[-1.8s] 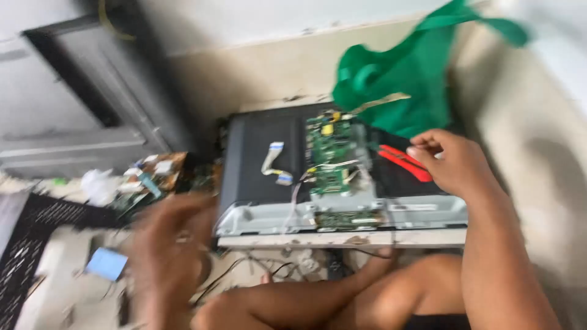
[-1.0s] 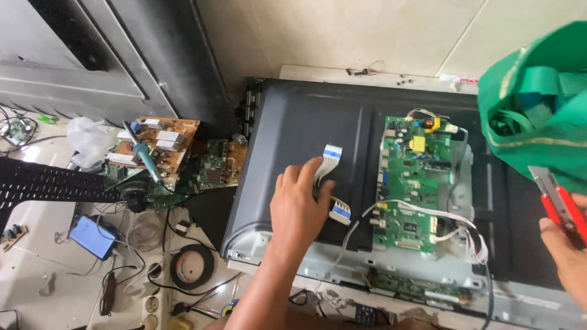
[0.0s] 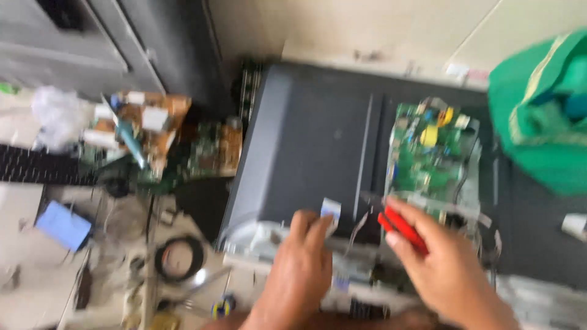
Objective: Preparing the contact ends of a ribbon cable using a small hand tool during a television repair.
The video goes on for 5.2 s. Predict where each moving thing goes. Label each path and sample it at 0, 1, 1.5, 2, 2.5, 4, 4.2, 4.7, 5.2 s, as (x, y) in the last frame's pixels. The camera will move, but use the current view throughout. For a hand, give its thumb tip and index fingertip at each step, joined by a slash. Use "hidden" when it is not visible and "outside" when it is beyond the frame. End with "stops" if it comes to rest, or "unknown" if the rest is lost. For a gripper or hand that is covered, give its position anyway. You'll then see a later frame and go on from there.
red utility knife: (400, 227) (390, 212) (364, 158) (355, 148) (335, 149) (337, 154) stops
white ribbon cable with blue ends: (329, 225) (318, 193) (312, 178) (310, 176) (300, 173) stops
left hand: (317, 250)/(330, 217) (319, 203)/(316, 184) (304, 188)/(308, 168) (303, 193)/(308, 166) (298, 191)/(296, 163) (319, 202)/(299, 166) (320, 206)/(296, 168) (322, 209)/(296, 169) (323, 210)/(298, 171)
right hand: (392, 240)/(390, 201) (385, 219)/(378, 196) (331, 156)/(326, 153) (319, 149)/(318, 148) (306, 148)/(299, 149) (307, 153)/(303, 155) (305, 155)/(301, 156) (300, 154)/(298, 156) (299, 155)/(302, 162)

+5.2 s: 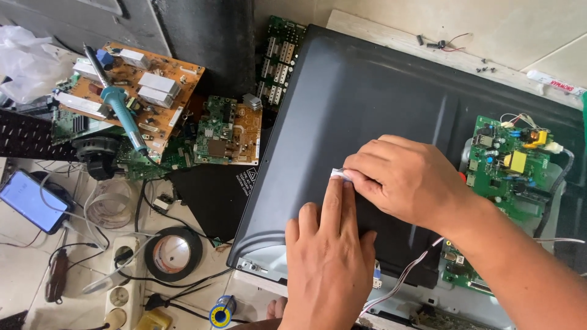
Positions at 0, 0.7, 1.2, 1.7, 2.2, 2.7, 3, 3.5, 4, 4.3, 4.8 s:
red utility knife: (402, 173) (402, 172) (402, 170) (401, 170) (403, 169) (473, 191) outside outside outside outside outside
white ribbon cable with blue ends: (342, 182) (342, 182) (342, 182) (342, 182) (342, 182) (347, 203) (392, 250) outside outside outside outside
left hand: (370, 236)/(345, 183) (370, 235)/(345, 181) (372, 235)/(344, 181) (371, 235)/(344, 181) (372, 234)/(344, 182) (330, 222)/(354, 187) (395, 263)/(363, 187) outside outside outside outside
right hand: (352, 165)/(354, 173) (349, 166)/(354, 173) (353, 160)/(355, 168) (351, 161)/(353, 166) (353, 161)/(355, 167) (414, 173)/(409, 164) outside outside outside outside outside

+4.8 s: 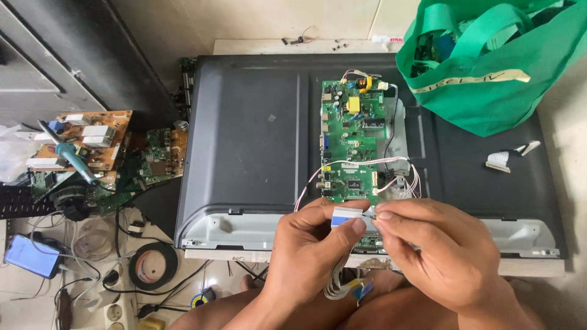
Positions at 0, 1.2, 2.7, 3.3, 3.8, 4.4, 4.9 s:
red utility knife: (393, 223) (396, 220) (396, 221) (396, 221) (399, 224) (434, 235) (421, 238)
white ribbon cable with blue ends: (340, 257) (339, 263) (343, 263) (343, 263) (345, 265) (341, 272) (343, 273)
left hand: (362, 222)/(367, 205) (358, 225)/(366, 208) (363, 226)/(370, 209) (364, 225)/(370, 208) (366, 230)/(373, 209) (369, 238)/(382, 227) (372, 237)/(382, 221)
right hand: (384, 226)/(384, 218) (384, 217)/(387, 215) (385, 219)/(387, 219) (387, 218)/(389, 217) (388, 221)/(389, 221) (424, 231)/(431, 220) (416, 238)/(416, 223)

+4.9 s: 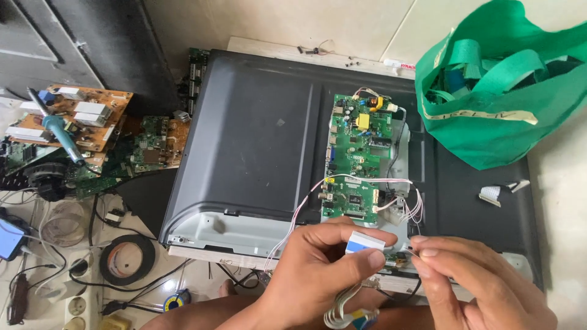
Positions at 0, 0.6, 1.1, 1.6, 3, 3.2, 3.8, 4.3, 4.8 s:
red utility knife: (431, 261) (410, 255) stops
right hand: (426, 261)/(428, 246) (403, 249)/(407, 247) (402, 251)/(407, 249) (402, 243)/(406, 242) (401, 243)/(402, 247) (401, 245)/(403, 247) (403, 245)/(404, 247) (406, 247)/(413, 245) (399, 246)/(406, 242)

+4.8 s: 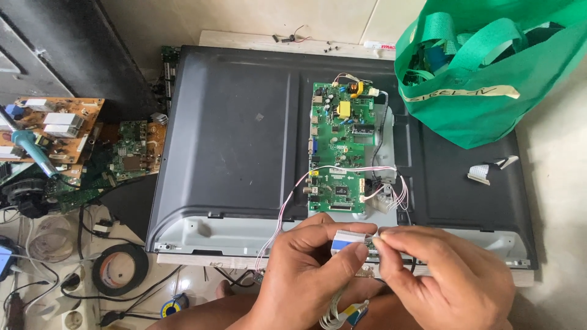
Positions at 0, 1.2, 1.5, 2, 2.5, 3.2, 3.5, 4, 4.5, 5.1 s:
red utility knife: (394, 246) (399, 246) (399, 246) (397, 246) (397, 247) (398, 248) (399, 250) (397, 250) (400, 250) (432, 257)
right hand: (382, 239)/(389, 234) (388, 237)/(393, 235) (386, 237)/(392, 235) (385, 236)/(388, 238) (385, 236)/(389, 241) (387, 240)/(388, 241) (385, 245)/(388, 245) (389, 238)/(391, 242) (393, 236)/(392, 241) (398, 239)/(398, 245)

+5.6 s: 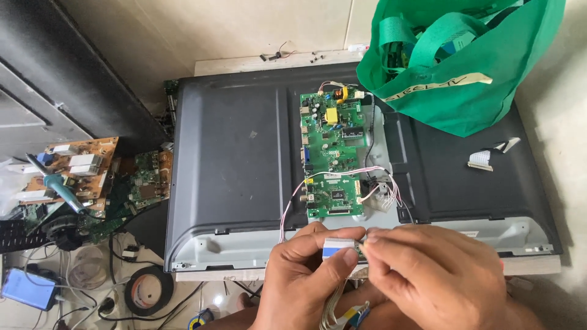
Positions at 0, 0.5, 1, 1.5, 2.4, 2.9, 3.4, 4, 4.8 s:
red utility knife: (404, 252) (385, 251) (384, 252) (385, 250) (437, 262) (433, 268) (433, 253) (403, 274) (422, 259)
white ribbon cable with blue ends: (333, 294) (334, 294) (334, 295) (335, 295) (339, 293) (346, 296) (357, 262) (347, 282) (357, 190)
left hand: (354, 250)/(361, 228) (353, 251)/(362, 229) (353, 250)/(362, 228) (356, 252)/(362, 228) (361, 262)/(347, 227) (366, 265)/(352, 228) (370, 266)/(345, 225) (350, 294)/(332, 235) (404, 299)/(361, 221)
right hand: (374, 243)/(373, 246) (372, 246)/(373, 246) (374, 244)/(376, 244) (372, 241)/(375, 239) (397, 240)/(393, 210) (400, 243)/(400, 218) (397, 218)/(405, 197) (362, 272)/(356, 223) (421, 208)/(430, 195)

